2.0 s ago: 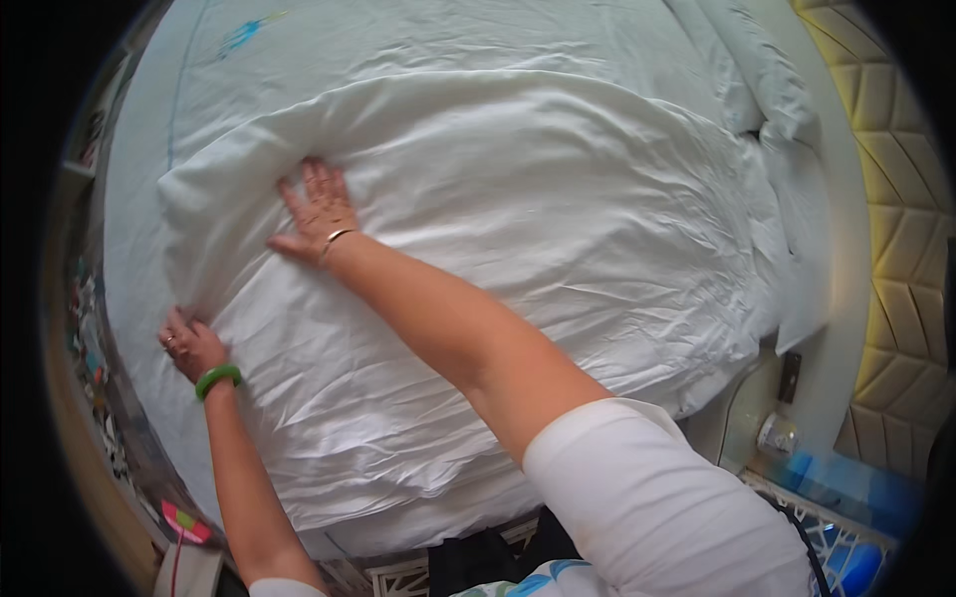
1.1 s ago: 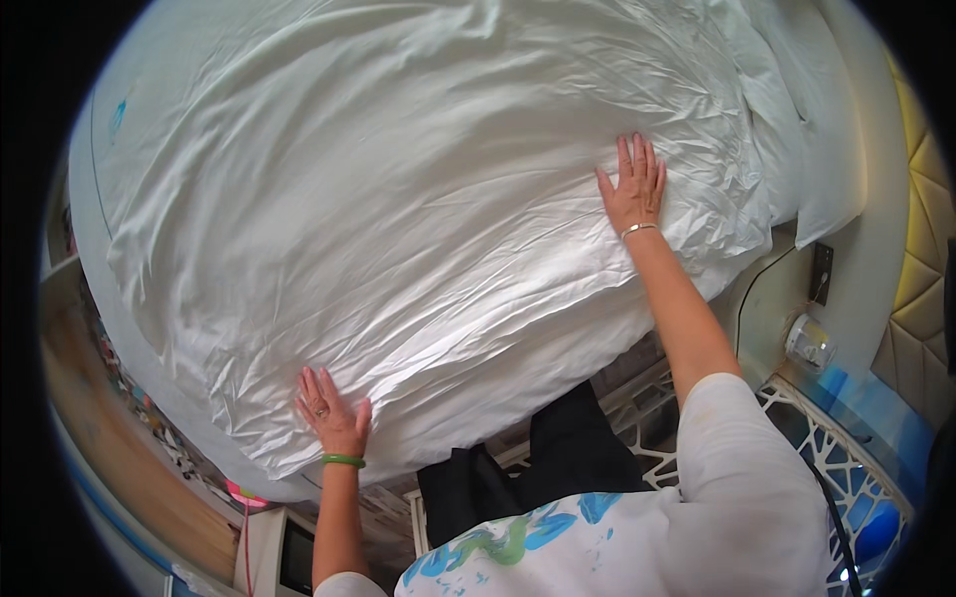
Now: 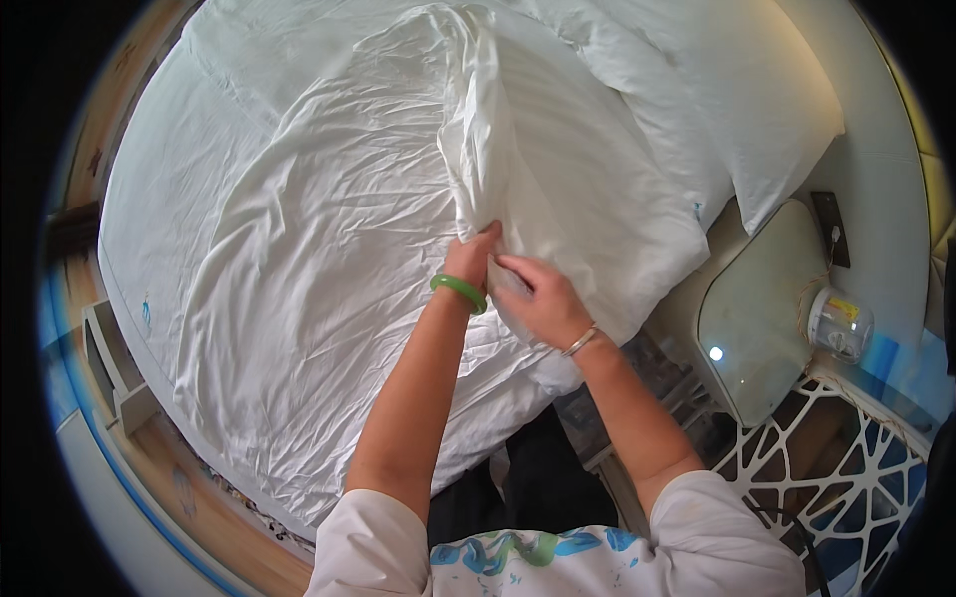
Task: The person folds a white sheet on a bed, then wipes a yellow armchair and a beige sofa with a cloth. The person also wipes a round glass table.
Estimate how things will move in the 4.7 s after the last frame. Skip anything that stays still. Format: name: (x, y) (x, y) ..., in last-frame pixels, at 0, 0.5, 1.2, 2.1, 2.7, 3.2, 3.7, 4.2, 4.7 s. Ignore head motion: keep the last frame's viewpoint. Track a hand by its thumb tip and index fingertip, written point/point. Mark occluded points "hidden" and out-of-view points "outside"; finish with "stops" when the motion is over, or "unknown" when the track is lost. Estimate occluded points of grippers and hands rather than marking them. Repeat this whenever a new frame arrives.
white sheet: (373, 261) (328, 308) (259, 434) (265, 401) (252, 423) (251, 419) (259, 397) (262, 395) (266, 388)
left hand: (497, 222)/(500, 222) (494, 327)/(496, 307) (286, 489)/(287, 482) (196, 376)/(200, 378) (165, 379)/(175, 373) (226, 410)/(205, 405) (259, 332)/(245, 330) (280, 331)/(263, 317) (302, 424)/(272, 416)
right hand: (503, 290)/(507, 255) (418, 84)/(440, 91) (182, 424)/(183, 392) (358, 410)/(333, 375) (293, 545)/(286, 536) (293, 446)/(273, 432) (344, 381)/(328, 370) (413, 444)/(408, 436) (287, 278)/(274, 246)

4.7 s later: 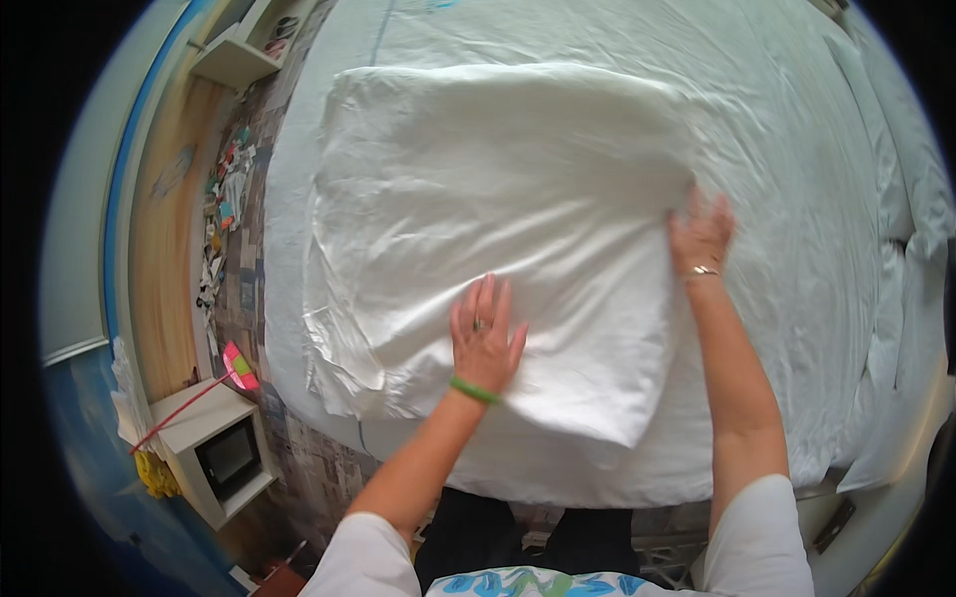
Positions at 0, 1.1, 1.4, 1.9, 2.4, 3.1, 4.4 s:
white sheet: (500, 239) (434, 320) (469, 333) (507, 276) (485, 235) (383, 262) (401, 241)
left hand: (523, 329)/(505, 282) (296, 370)/(299, 342) (444, 411)/(456, 399) (415, 425)/(418, 423) (398, 366)/(373, 326) (352, 286)/(327, 262) (398, 335)/(354, 298)
right hand: (674, 214)/(701, 187) (575, 356)/(587, 314) (546, 428)/(546, 374) (619, 449)/(613, 440) (652, 318)/(673, 279) (407, 272)/(441, 213) (380, 80)/(387, 38)

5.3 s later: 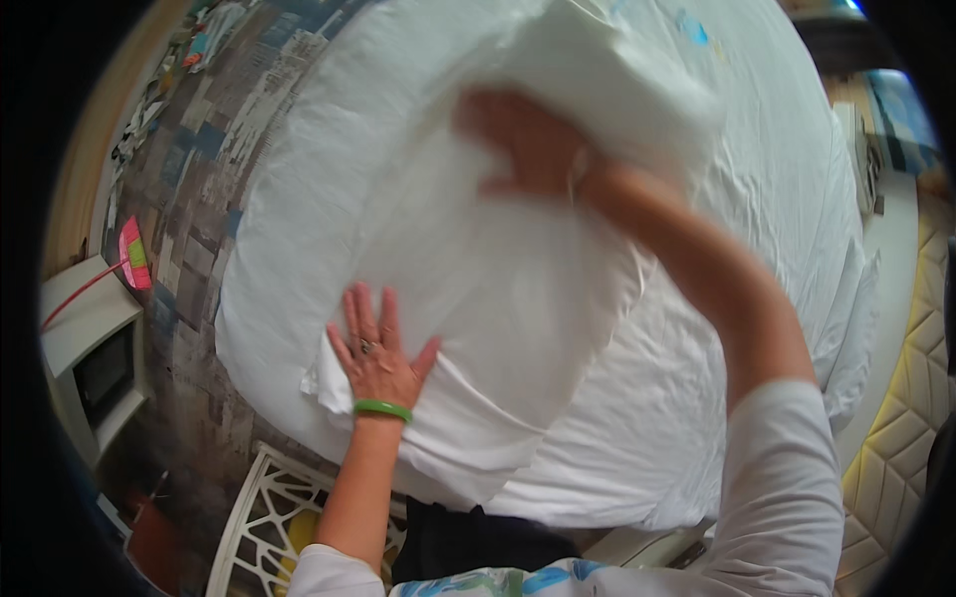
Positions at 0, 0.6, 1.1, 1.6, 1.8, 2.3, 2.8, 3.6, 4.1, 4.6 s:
white sheet: (508, 261) (507, 278) (504, 284) (493, 283) (476, 283) (465, 304) (456, 323) (500, 242) (488, 241) (507, 245)
left hand: (435, 340)/(387, 289) (520, 437)/(533, 393) (530, 473)/(538, 463) (446, 415)/(435, 386) (353, 346)/(321, 334) (340, 360)/(324, 336) (500, 457)/(495, 419) (631, 219)/(656, 154) (612, 114)/(607, 67) (471, 196)/(458, 133)
right hand: (477, 186)/(454, 128) (646, 88)/(676, 48) (697, 92)/(709, 99) (552, 58)/(579, 23) (538, 43)/(537, 26) unknown

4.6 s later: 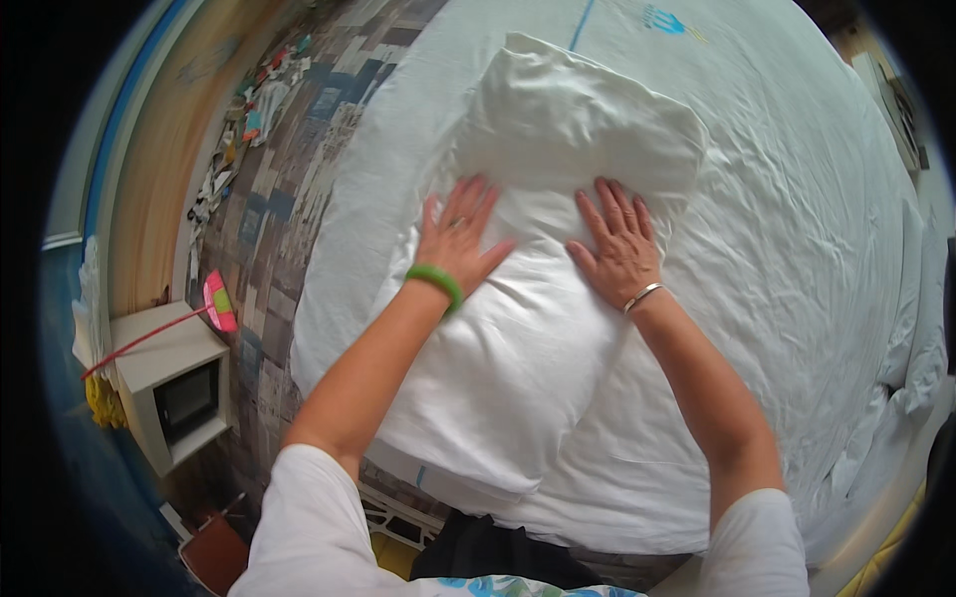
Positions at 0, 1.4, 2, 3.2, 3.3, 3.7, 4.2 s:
white sheet: (530, 269) hidden (98, 448) (78, 333) (71, 333) (85, 312) (96, 305)
left hand: (493, 229)/(471, 177) (194, 417)/(203, 394) (123, 457)/(123, 447) (101, 347)/(103, 342) (88, 334)/(91, 327) (98, 335)/(97, 347) (92, 322)/(93, 329)

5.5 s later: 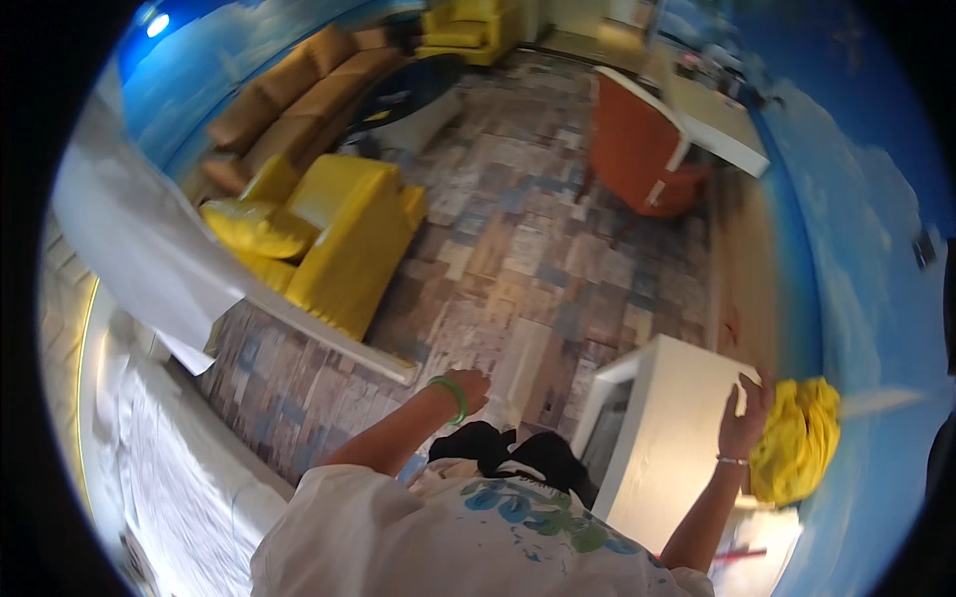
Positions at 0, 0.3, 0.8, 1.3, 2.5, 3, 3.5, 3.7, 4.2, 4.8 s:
yellow cloth with black trim: hidden (373, 118) (373, 118) (373, 118) (373, 114) (369, 106) (371, 108) (363, 105) (347, 122) (321, 188)
left hand: (484, 402)/(479, 390) (484, 367)/(475, 359) (485, 282)/(477, 282) (436, 179)/(431, 181) (377, 123)/(374, 128) (366, 121)/(371, 128) (364, 115)/(364, 117) (365, 109)/(363, 111) (350, 123)/(349, 125) (335, 188)/(324, 196)
right hand: (738, 390)/(744, 378) (769, 298)/(770, 288) (636, 162)/(632, 154) (516, 103)/(508, 98) (388, 115)/(388, 114) (365, 110)/(366, 114) (380, 109)/(381, 111) (372, 105)/(372, 107) (356, 125)/(357, 128) (332, 185)/(321, 189)

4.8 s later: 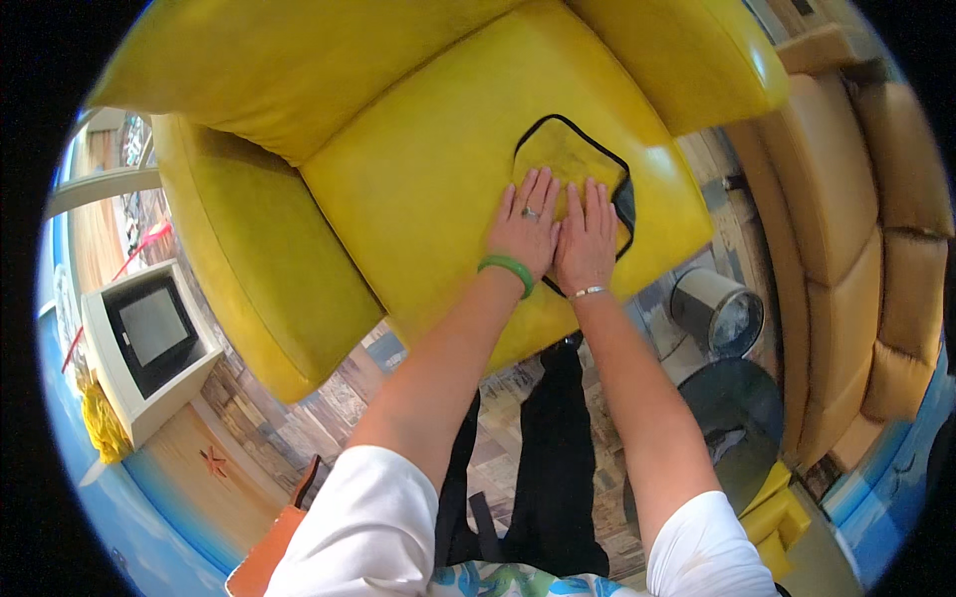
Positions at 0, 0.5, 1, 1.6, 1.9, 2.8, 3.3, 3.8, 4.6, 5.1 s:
yellow cloth with black trim: (571, 182) (465, 101) (490, 121) (515, 154) (635, 184) (589, 222) (433, 223) (465, 297) (621, 197) (631, 172)
left hand: (554, 220)/(547, 179) (464, 115)/(431, 90) (490, 143)/(452, 119) (520, 184)/(476, 157) (614, 222)/(597, 178) (574, 274)/(558, 227) (438, 253)/(397, 228) (489, 335)/(455, 308) (576, 248)/(566, 205) unknown
right hand: (565, 218)/(571, 183) (469, 110)/(460, 79) (494, 139)/(486, 104) (525, 184)/(519, 145) (623, 223)/(638, 190) (584, 268)/(603, 235) (446, 240)/(430, 204) (484, 322)/(464, 291) (585, 213)/(602, 180) (613, 165)/(622, 150)

